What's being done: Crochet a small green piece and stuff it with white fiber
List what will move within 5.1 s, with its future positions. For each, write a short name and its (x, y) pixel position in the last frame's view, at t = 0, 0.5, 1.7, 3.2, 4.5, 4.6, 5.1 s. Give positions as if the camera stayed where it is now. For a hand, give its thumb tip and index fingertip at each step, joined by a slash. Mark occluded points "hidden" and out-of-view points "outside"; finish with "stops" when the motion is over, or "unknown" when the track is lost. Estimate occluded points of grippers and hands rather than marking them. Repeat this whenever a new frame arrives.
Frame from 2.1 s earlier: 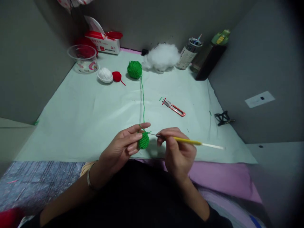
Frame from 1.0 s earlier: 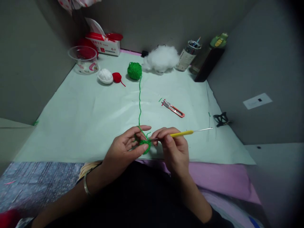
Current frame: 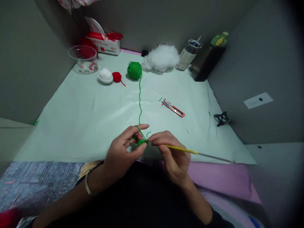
yellow-handled crochet hook: (185, 151) (162, 173) (178, 134) (181, 134) (186, 148) (185, 152) (165, 160)
small green crochet piece: (142, 144) (145, 139) (138, 148) (144, 143) (141, 142) (140, 141) (140, 138)
left hand: (147, 142)/(149, 127) (148, 140)/(150, 125) (141, 142)/(156, 131) (149, 143)/(149, 128) (144, 141)/(147, 127) (144, 140)/(146, 126) (143, 136)/(142, 124)
right hand: (159, 144)/(151, 145) (147, 148)/(141, 143) (167, 133)/(162, 137) (168, 133)/(161, 137) (161, 143)/(152, 144) (159, 145)/(150, 145) (146, 145)/(139, 142)

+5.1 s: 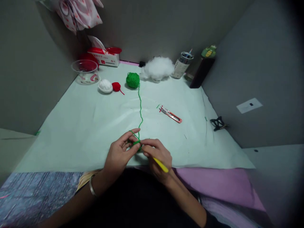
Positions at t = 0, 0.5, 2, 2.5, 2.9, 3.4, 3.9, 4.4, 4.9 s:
yellow-handled crochet hook: (162, 167) (161, 139) (152, 140) (153, 141) (153, 143) (153, 141) (162, 157) (180, 174) (187, 153)
small green crochet piece: (138, 145) (138, 147) (129, 148) (130, 148) (131, 149) (132, 147) (138, 148) (149, 153) (141, 156)
left hand: (142, 142)/(141, 131) (140, 142)/(141, 136) (130, 139)/(133, 138) (132, 139)/(134, 138) (133, 138)/(135, 137) (134, 137)/(135, 135) (139, 138)/(140, 131) (152, 144)/(151, 130) (145, 152)/(147, 135)
right hand: (144, 152)/(137, 149) (147, 139)/(141, 142) (147, 141)/(144, 144) (139, 143)/(137, 147) (140, 143)/(139, 147) (140, 145)/(136, 142) (145, 151)/(139, 148) (158, 153)/(151, 146) (169, 149)/(161, 150)

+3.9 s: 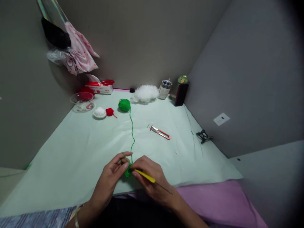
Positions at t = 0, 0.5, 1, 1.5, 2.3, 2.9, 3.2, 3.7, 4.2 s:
yellow-handled crochet hook: (149, 178) (162, 192) (166, 171) (159, 185) (167, 168) (164, 163) (165, 163) (163, 194) (163, 172)
small green crochet piece: (128, 171) (136, 175) (130, 179) (135, 180) (132, 179) (138, 182) (136, 182) (132, 177) (137, 181)
left hand: (129, 160)/(131, 153) (137, 166)/(139, 151) (133, 174)/(135, 157) (138, 176)/(138, 156) (136, 173)/(141, 159) (139, 180)/(141, 160) (139, 179)/(140, 161) (137, 177)/(137, 159) (139, 175)/(139, 156)
right hand: (133, 173)/(128, 171) (145, 174)/(136, 168) (153, 169)/(146, 171) (141, 174)/(134, 171) (154, 168)/(148, 170) (153, 163)/(149, 167) (154, 165)/(148, 170) (144, 182)/(134, 181) (150, 169)/(142, 172)

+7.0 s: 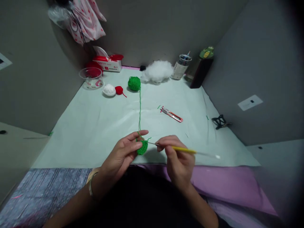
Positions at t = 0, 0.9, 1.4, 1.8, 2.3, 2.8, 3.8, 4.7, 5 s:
yellow-handled crochet hook: (183, 150) (175, 145) (174, 140) (177, 139) (188, 153) (186, 152) (176, 173) (185, 145) (179, 153)
small green crochet piece: (142, 148) (150, 154) (149, 156) (146, 154) (145, 152) (145, 154) (146, 150) (146, 154) (148, 147)
left hand: (147, 143)/(150, 133) (152, 149)/(155, 136) (151, 156)/(154, 138) (150, 153)/(153, 138) (149, 153)/(154, 138) (149, 156)/(154, 142) (150, 145)/(150, 135) (151, 151)/(152, 133) (154, 149)/(151, 128)
right hand: (162, 146)/(155, 144) (160, 142)/(154, 143) (165, 139)/(159, 143) (167, 139)/(161, 144) (167, 152)/(158, 153) (165, 153)/(157, 156) (154, 156)/(147, 151) (169, 146)/(163, 147) (159, 148)/(153, 146)

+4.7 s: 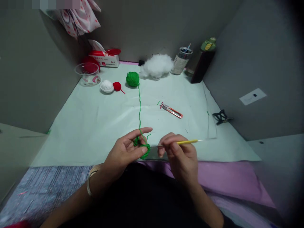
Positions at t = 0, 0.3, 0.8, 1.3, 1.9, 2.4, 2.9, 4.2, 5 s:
yellow-handled crochet hook: (185, 142) (178, 150) (176, 142) (177, 140) (174, 137) (176, 134) (183, 151) (179, 155) (183, 140)
small green crochet piece: (145, 151) (146, 144) (144, 145) (145, 147) (150, 151) (146, 149) (141, 147) (148, 145) (226, 153)
left hand: (150, 148)/(151, 130) (153, 146)/(150, 124) (153, 148)/(154, 127) (155, 149)/(155, 130) (152, 148)/(153, 128) (151, 146)/(151, 127) (146, 146)/(149, 129) (148, 140)/(153, 130) (106, 123)/(108, 122)
right hand: (169, 143)/(162, 144) (158, 144)/(152, 143) (163, 142)/(156, 141) (164, 140)/(158, 142) (164, 136)/(158, 139) (167, 133)/(160, 138) (162, 147)/(151, 148) (160, 144)/(155, 140) (232, 131)/(226, 137)

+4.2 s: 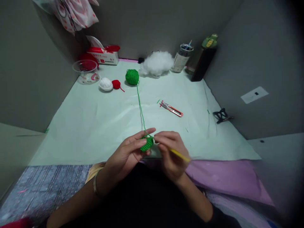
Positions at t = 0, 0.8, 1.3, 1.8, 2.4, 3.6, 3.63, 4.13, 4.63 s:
yellow-handled crochet hook: (179, 154) (183, 139) (186, 129) (186, 133) (182, 145) (181, 135) (181, 134) (188, 149) (169, 173)
small green crochet piece: (147, 144) (226, 152) (173, 146) (160, 145) (158, 144) (148, 146) (148, 146) (144, 143) (145, 139)
left hand: (147, 139)/(152, 129) (104, 121)/(107, 120) (130, 137)/(141, 112) (149, 139)/(159, 124) (159, 146)/(153, 120) (153, 144)/(149, 119) (153, 144)/(149, 119) (148, 143)/(150, 123) (148, 138)/(147, 120)
right hand: (159, 143)/(154, 139) (233, 129)/(227, 136) (176, 131)/(170, 135) (173, 133)/(167, 135) (162, 135)/(158, 134) (167, 134)/(161, 136) (168, 133)/(162, 136) (163, 145)/(153, 144) (148, 149)/(145, 142)

